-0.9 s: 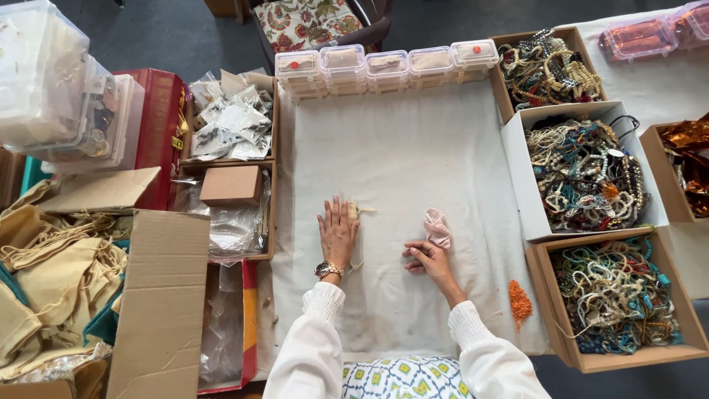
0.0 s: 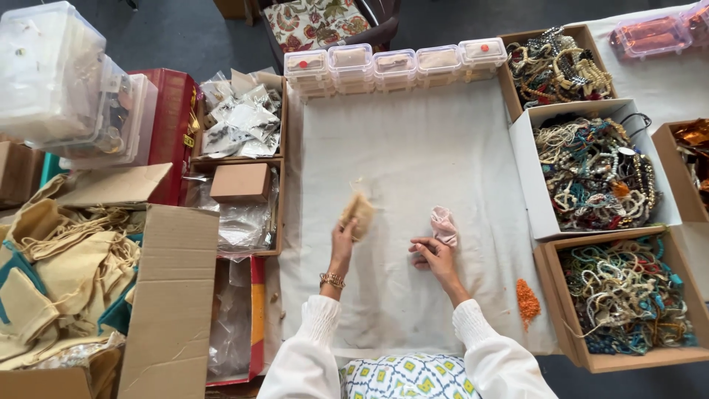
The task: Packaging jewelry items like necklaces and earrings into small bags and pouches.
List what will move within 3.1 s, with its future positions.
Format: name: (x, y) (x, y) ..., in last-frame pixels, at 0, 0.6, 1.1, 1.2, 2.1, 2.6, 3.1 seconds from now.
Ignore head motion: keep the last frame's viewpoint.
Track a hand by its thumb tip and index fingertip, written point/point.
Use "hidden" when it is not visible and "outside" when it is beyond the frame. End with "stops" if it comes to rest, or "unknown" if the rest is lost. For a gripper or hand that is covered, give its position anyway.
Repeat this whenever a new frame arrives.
beige drawstring cloth pouch: (357, 215) (389, 247) (395, 263) (399, 262) (338, 214) stops
left hand: (353, 220)/(352, 212) (387, 247)/(390, 242) (384, 257)/(388, 250) (391, 262)/(391, 251) (338, 217)/(322, 211) (346, 220)/(339, 198) (353, 227)/(331, 202)

